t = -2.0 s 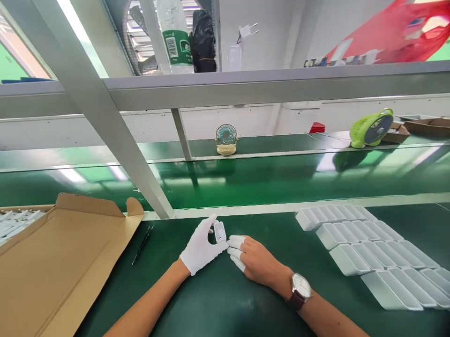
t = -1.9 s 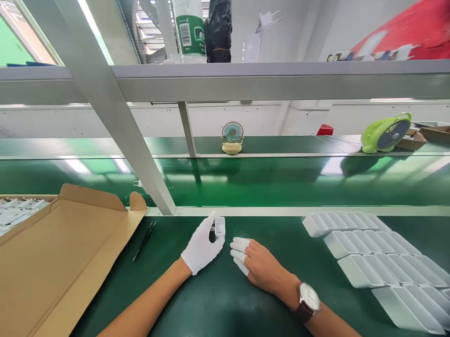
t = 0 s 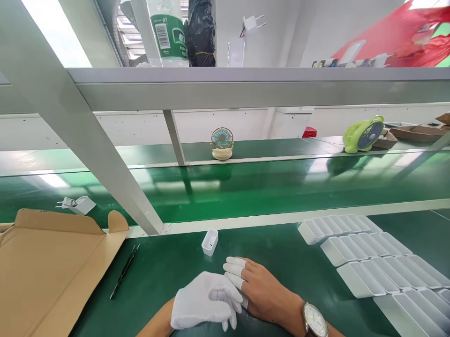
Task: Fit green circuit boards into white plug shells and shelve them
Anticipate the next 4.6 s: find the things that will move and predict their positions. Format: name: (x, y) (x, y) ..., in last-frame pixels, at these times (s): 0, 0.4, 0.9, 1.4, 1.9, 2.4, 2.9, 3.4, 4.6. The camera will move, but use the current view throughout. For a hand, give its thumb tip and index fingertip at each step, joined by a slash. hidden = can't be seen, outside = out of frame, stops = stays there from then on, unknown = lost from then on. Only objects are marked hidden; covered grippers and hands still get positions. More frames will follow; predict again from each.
left hand: (234, 313)/(240, 303) (233, 296)/(239, 299) (231, 297)/(237, 294) (232, 300)/(236, 297) (233, 297)/(237, 298) (233, 308)/(236, 306) (233, 311)/(233, 307) (235, 307)/(237, 303) (238, 304)/(247, 297)
right hand: (237, 293)/(223, 279) (241, 290)/(223, 276) (240, 291)/(223, 265) (235, 292)/(224, 267) (255, 241)/(252, 227) (241, 281)/(225, 267) (239, 279)/(228, 265) (241, 278)/(226, 265) (243, 280)/(229, 269)

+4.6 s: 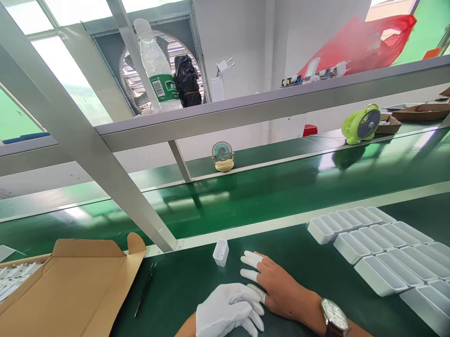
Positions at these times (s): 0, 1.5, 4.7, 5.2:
left hand: (253, 310)/(262, 304) (250, 299)/(260, 297) unknown

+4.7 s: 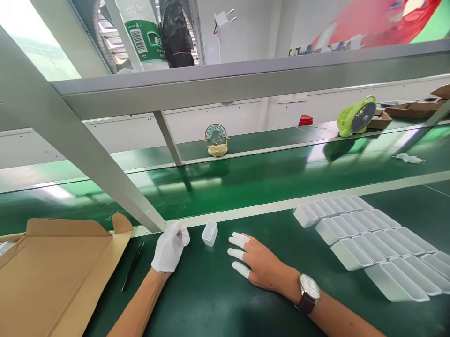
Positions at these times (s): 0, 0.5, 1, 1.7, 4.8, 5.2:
green circuit board with plug cap: (408, 158) (408, 158) (408, 158) (408, 158) (320, 167) (308, 165)
right hand: (236, 265)/(228, 254) (235, 264)/(228, 254) (235, 264)/(228, 253) (237, 264)/(227, 253) (319, 179)/(321, 174) (300, 175)/(301, 172)

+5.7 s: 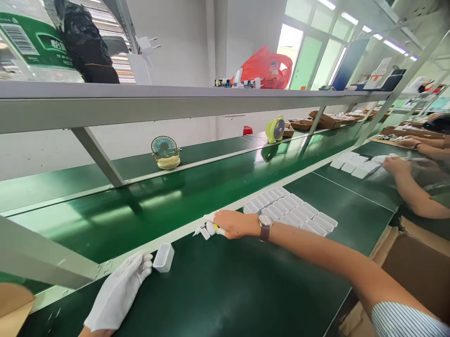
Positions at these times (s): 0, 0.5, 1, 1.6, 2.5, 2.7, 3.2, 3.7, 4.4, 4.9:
white plug shell: (163, 257) (163, 257) (168, 259) (174, 277) (181, 279) (183, 282) (184, 288) stops
green circuit board with plug cap: (210, 227) (202, 297) (194, 290) (176, 295) (167, 291) (156, 307) (158, 306) (157, 308) (160, 307) (160, 303)
left hand: (141, 254)/(146, 254) (149, 260)/(147, 248) (174, 273)/(154, 244) (178, 287)/(173, 266) (186, 294)/(178, 260) (188, 298)/(182, 261) (192, 301)/(188, 272) (191, 299)/(189, 270) (192, 297)/(188, 283) (185, 302)/(188, 273)
right hand: (225, 228)/(221, 228) (218, 267)/(212, 252) (216, 277)/(201, 247) (208, 273)/(197, 265) (208, 279)/(195, 259) (206, 289)/(189, 273) (206, 294)/(184, 277) (207, 292)/(183, 278) (206, 295)/(180, 285) (203, 300)/(192, 269)

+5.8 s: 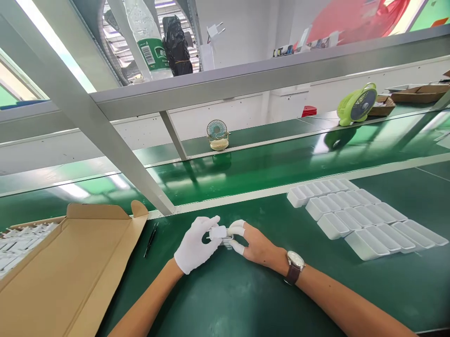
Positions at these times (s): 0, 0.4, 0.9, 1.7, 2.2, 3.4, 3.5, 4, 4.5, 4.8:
white plug shell: (225, 241) (223, 237) (221, 232) (204, 241) (201, 239) (214, 239) (214, 240) (216, 236) (215, 230) (214, 237)
green circuit board with plug cap: (220, 233) (213, 229) (216, 224) (191, 234) (196, 234) (201, 232) (201, 232) (204, 232) (207, 229) (206, 234)
left hand: (215, 236)/(219, 219) (219, 237)/(210, 217) (224, 232)/(218, 218) (205, 222)/(211, 216) (214, 232)/(217, 221) (229, 245)/(230, 226) (228, 245)/(230, 226) (227, 244)/(229, 226) (226, 242)/(222, 221) (226, 243)/(224, 222)
right hand: (233, 243)/(226, 234) (234, 245)/(223, 235) (234, 247)/(226, 243) (230, 244)/(217, 238) (230, 248)/(217, 242) (235, 227)/(227, 231) (234, 227)/(228, 235) (234, 228)/(228, 236) (234, 239)/(228, 227) (233, 246)/(222, 232)

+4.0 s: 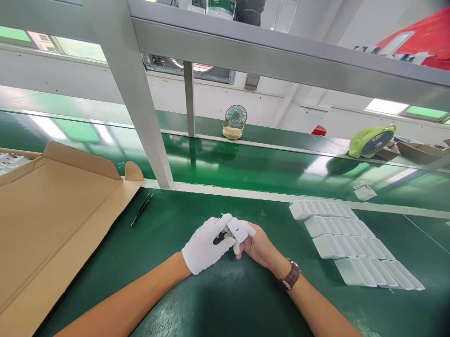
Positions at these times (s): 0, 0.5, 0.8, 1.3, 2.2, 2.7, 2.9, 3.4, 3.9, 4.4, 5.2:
white plug shell: (238, 230) (237, 223) (235, 231) (240, 231) (270, 239) (283, 226) (252, 185) (247, 170) (247, 170) (247, 170) hidden
green circuit board with plug cap: (229, 223) (232, 220) (232, 226) (238, 222) (270, 235) (288, 223) (254, 181) (249, 165) (249, 165) (249, 165) hidden
white plug shell: (296, 211) (296, 211) (296, 211) (296, 211) (296, 211) (296, 211) (296, 211) (296, 211) (296, 211) (292, 205) (210, 201)
left hand: (228, 236)/(235, 219) (224, 233)/(225, 211) (224, 235)/(226, 213) (224, 230)/(222, 220) (229, 238)/(228, 223) (228, 210)/(220, 202) (218, 173)/(210, 176) (209, 173)/(199, 172) (296, 220)/(299, 210) (302, 212)/(293, 212) (218, 203)/(208, 191)
right hand: (239, 222)/(230, 228) (236, 233)/(233, 220) (233, 240)/(227, 223) (233, 243)/(226, 224) (251, 224)/(246, 220) (246, 228)/(245, 230) (245, 230)/(241, 229) (238, 233)/(237, 217) (241, 230)/(238, 225) (242, 240)/(235, 236) (240, 229)/(238, 216)

